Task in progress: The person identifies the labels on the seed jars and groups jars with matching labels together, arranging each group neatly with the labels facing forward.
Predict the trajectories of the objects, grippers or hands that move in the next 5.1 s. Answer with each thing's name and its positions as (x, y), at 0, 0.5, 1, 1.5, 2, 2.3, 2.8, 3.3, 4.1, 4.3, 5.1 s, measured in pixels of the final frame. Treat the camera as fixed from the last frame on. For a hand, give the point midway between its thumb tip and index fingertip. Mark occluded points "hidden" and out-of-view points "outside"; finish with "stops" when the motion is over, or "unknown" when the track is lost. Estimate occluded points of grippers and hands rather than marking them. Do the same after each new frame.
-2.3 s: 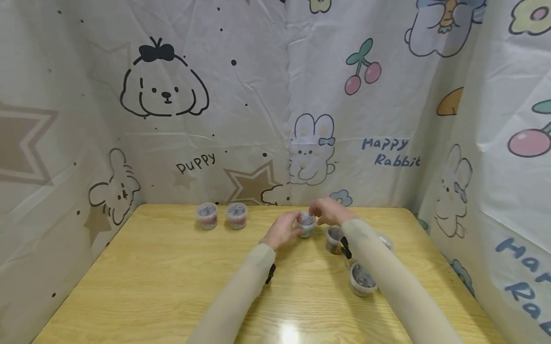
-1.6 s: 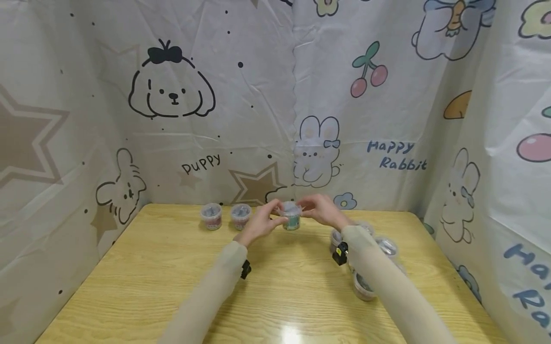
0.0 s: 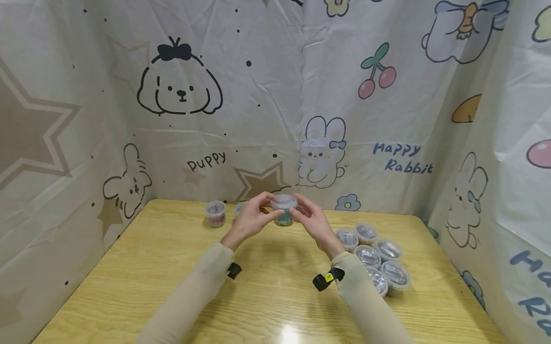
seed jar with green label: (283, 210) (285, 213) (287, 216) (287, 217) (284, 219) (283, 223) (284, 221) (283, 222) (281, 222) (279, 222) (261, 220)
left hand: (281, 206) (281, 208) (283, 211) (285, 211) (279, 212) (277, 213) (280, 211) (279, 214) (278, 215) (276, 215) (258, 215)
right hand: (291, 201) (291, 204) (291, 206) (292, 208) (291, 210) (291, 213) (293, 213) (292, 213) (287, 215) (285, 215) (268, 214)

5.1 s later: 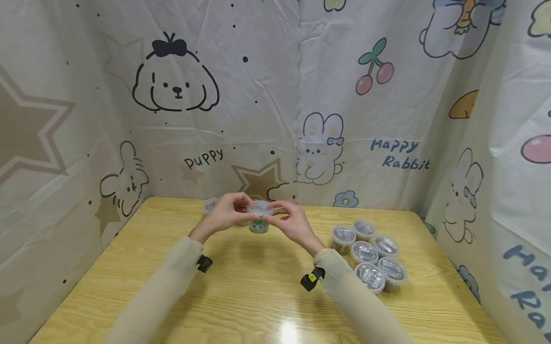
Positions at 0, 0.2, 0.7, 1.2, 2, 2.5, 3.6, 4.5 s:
seed jar with green label: (259, 218) (252, 219) (237, 226) (219, 225) (206, 231) stops
left hand: (256, 213) (249, 215) (233, 223) (216, 227) (203, 232) (201, 231) (210, 217) (260, 218)
right hand: (265, 212) (259, 214) (243, 222) (225, 226) (212, 230) (212, 230) (224, 225) (274, 221)

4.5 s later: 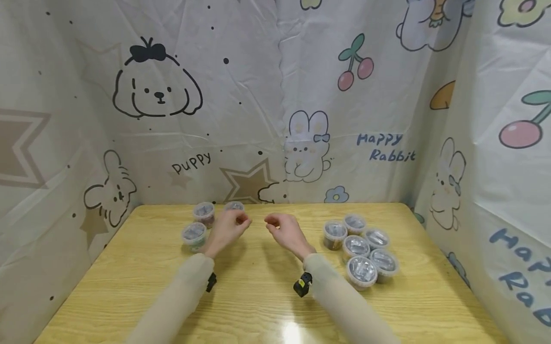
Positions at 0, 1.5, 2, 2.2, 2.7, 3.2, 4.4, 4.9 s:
seed jar with orange label: (335, 235) (335, 235) (331, 237) (325, 239) (315, 240) (300, 232) (275, 216) (272, 213)
left hand: (251, 220) (324, 231) (323, 236) (318, 239) (310, 242) (298, 232) (271, 212) (270, 211)
right hand: (265, 221) (339, 219) (335, 222) (331, 225) (321, 227) (307, 217) (281, 211) (278, 212)

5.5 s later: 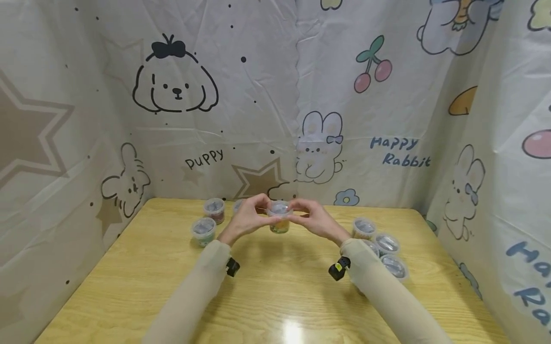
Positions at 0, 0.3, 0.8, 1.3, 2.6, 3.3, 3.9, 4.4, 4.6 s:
seed jar with orange label: (279, 217) (277, 215) (276, 213) (276, 215) (278, 215) (274, 216) (260, 222) (241, 232) (231, 238)
left hand: (275, 214) (277, 211) (275, 208) (273, 209) (272, 206) (270, 208) (254, 214) (235, 224) (225, 231)
right hand: (286, 214) (285, 215) (283, 210) (284, 211) (285, 204) (280, 209) (267, 214) (248, 223) (239, 229)

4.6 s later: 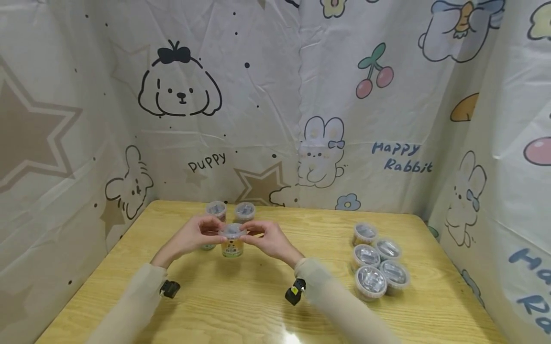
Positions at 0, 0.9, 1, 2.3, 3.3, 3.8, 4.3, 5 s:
seed jar with orange label: (232, 241) (198, 258) (197, 258) (193, 260) stops
left hand: (227, 233) (191, 253) (189, 255) (195, 235) (260, 225) (289, 235) (316, 247) (357, 278)
right hand: (240, 232) (208, 254) (206, 256) (213, 254) (277, 233) (311, 231) (336, 243) (365, 263)

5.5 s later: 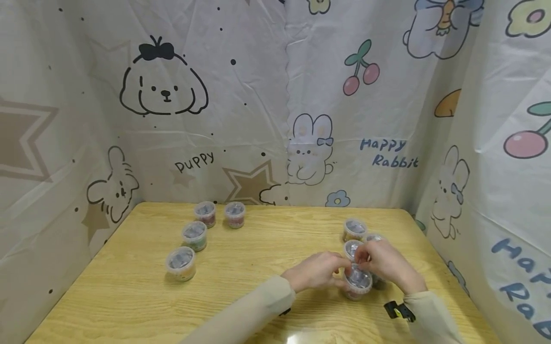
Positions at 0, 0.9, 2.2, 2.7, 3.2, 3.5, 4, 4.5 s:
seed jar with purple label: (358, 282) (330, 267) (289, 233) (284, 228) stops
left hand: (346, 280) (318, 266) (282, 224) (281, 217) (283, 219) (282, 219) (280, 219) (276, 220)
right hand: (355, 263) (328, 247) (293, 224) (290, 217) (288, 218) stops

